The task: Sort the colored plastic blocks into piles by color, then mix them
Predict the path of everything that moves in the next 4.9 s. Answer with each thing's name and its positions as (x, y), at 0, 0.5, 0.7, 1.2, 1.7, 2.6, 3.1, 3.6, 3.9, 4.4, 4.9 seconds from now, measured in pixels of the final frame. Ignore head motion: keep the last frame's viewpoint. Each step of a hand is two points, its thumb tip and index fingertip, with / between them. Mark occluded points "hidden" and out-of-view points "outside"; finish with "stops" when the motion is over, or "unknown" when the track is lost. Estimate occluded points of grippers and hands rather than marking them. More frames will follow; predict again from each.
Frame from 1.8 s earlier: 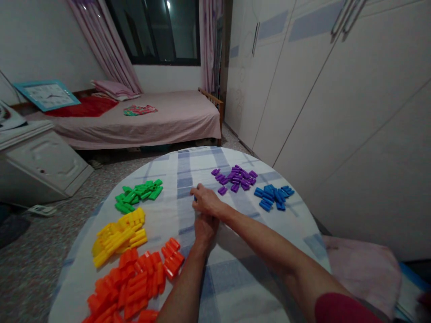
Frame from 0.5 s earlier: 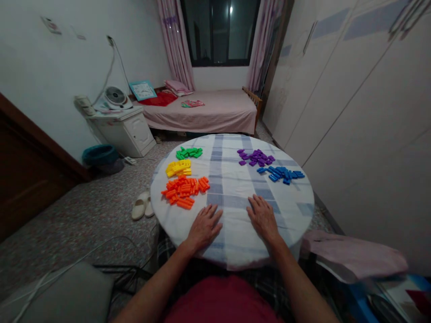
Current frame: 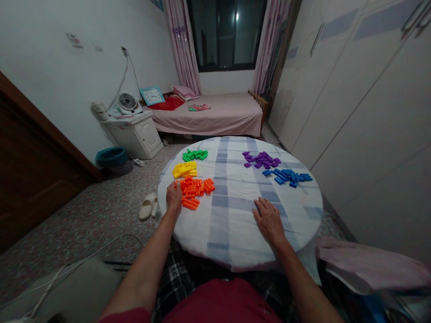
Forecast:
pile of orange plastic blocks: (209, 186) (229, 181) stops
pile of blue plastic blocks: (288, 177) (288, 177) (288, 177) (277, 176) (266, 176) (246, 177) stops
pile of yellow plastic blocks: (185, 170) (185, 170) (185, 170) (185, 170) (185, 170) (187, 169) (211, 169) stops
pile of green plastic blocks: (195, 155) (195, 155) (195, 155) (195, 155) (195, 155) (195, 155) (195, 155) (195, 155) (197, 156) (213, 158) (222, 166)

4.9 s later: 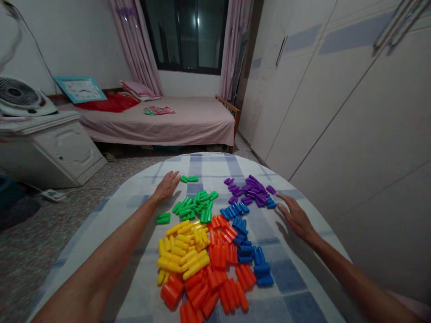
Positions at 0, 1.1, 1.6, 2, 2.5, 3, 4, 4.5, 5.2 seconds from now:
pile of orange plastic blocks: (215, 269) (215, 269) (215, 269) (213, 296) (208, 301) (216, 289) (222, 274) (227, 322) (223, 314)
pile of blue plastic blocks: (244, 242) (258, 263) (255, 249) (235, 258) (236, 271) (234, 269) (221, 252) (237, 306) (241, 287)
pile of yellow plastic blocks: (183, 249) (185, 264) (183, 246) (188, 233) (192, 250) (187, 233) (192, 217) (198, 224) (201, 243)
pile of green plastic blocks: (195, 205) (198, 211) (192, 218) (192, 218) (192, 218) (192, 218) (192, 218) (192, 218) (198, 197)
pile of purple plastic blocks: (251, 191) (255, 224) (256, 272) (256, 272) (256, 272) (256, 272) (235, 223) (239, 231) (223, 196)
left hand: (182, 182)/(183, 179) (221, 221)/(225, 212) (178, 272)/(161, 243) (219, 257)/(204, 228) (187, 320)/(184, 274) (225, 311)/(205, 252) (206, 236)/(188, 218) (219, 244)/(214, 221) (188, 198)/(191, 194)
right hand: (278, 206)/(274, 199) (224, 232)/(216, 221) (264, 248)/(258, 238) (223, 231)/(222, 224) (261, 272)/(262, 246) (232, 263)/(232, 256) unknown

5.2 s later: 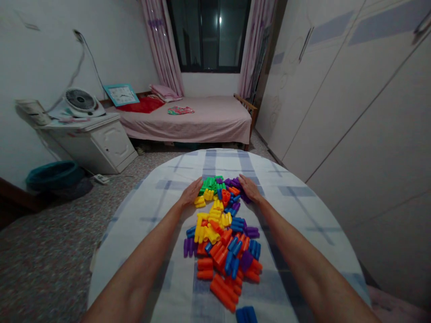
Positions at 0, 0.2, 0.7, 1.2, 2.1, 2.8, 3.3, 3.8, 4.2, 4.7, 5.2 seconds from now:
pile of orange plastic blocks: (224, 260) (224, 260) (224, 260) (224, 260) (219, 275) (227, 256) (224, 241) (224, 239) (228, 239) stops
pile of blue plastic blocks: (237, 244) (237, 244) (237, 244) (237, 244) (241, 254) (237, 224) (237, 217) (233, 212) (240, 218) stops
pile of yellow plastic blocks: (211, 222) (210, 222) (202, 238) (202, 238) (197, 241) (196, 239) (197, 223) (193, 221) (191, 224) stops
pile of green plastic blocks: (211, 185) (214, 189) (210, 199) (209, 212) (204, 218) (202, 211) (204, 202) stops
pile of purple plastic blocks: (232, 185) (227, 188) (230, 209) (229, 216) (235, 225) (232, 206) (231, 201) stops
left hand: (203, 184)/(205, 182) (212, 182)/(215, 182) (205, 179)/(209, 181) (221, 181)/(225, 183) (190, 236)/(186, 221) (193, 244)/(183, 223) (212, 252)/(203, 223) (210, 251)/(200, 223) (212, 253)/(203, 229) (239, 265)/(242, 251) (242, 269)/(241, 259)
right hand: (239, 179)/(236, 178) (233, 184)/(228, 185) (231, 179)/(225, 178) (219, 184)/(217, 188) outside/(249, 267) (250, 285)/(249, 246) (235, 249)/(235, 224) (240, 223)/(242, 204) (257, 236)/(254, 221) (266, 275)/(263, 254) (257, 272)/(256, 262)

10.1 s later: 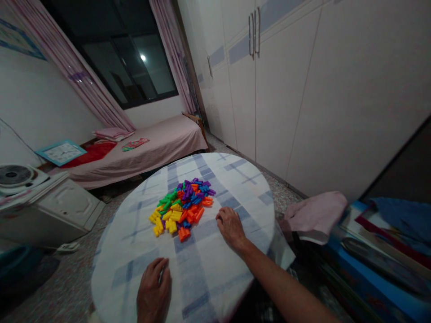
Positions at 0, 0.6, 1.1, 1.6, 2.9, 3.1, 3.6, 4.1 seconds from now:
left hand: (168, 269)/(168, 262) (168, 270)/(168, 261) (168, 268)/(169, 261) (168, 268)/(169, 260) (168, 268)/(168, 261) (168, 269)/(169, 261) (169, 270)/(169, 262) (157, 215)/(155, 212)

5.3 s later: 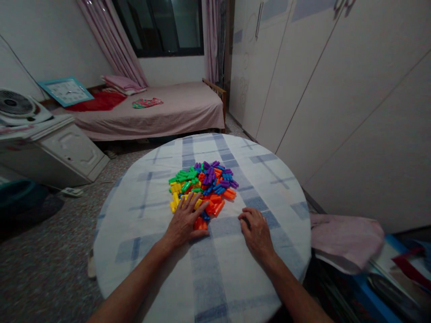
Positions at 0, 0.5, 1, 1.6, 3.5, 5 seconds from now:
pile of orange plastic blocks: (213, 205) (213, 205) (213, 205) (210, 213) (204, 217) (204, 217)
pile of blue plastic blocks: (219, 186) (219, 186) (223, 184) (212, 176) (220, 190) (220, 190)
pile of yellow plastic blocks: (182, 201) (187, 206) (185, 204) (184, 212) (186, 208) (186, 208)
pile of green plastic blocks: (185, 179) (186, 179) (187, 178) (193, 173) (192, 177) (192, 177)
pile of purple plastic blocks: (211, 174) (211, 174) (213, 174) (210, 187) (210, 199) (210, 199)
left hand: (209, 231)/(208, 203) (171, 182)/(170, 177) (179, 178)/(170, 177) (200, 187)/(201, 186) (177, 195)/(178, 196) (174, 194)/(180, 196)
right hand: (244, 219)/(239, 220) (244, 221)/(239, 220) (234, 175)/(239, 171) (208, 185)/(205, 180) (218, 196)/(223, 184) (218, 194)/(222, 184)

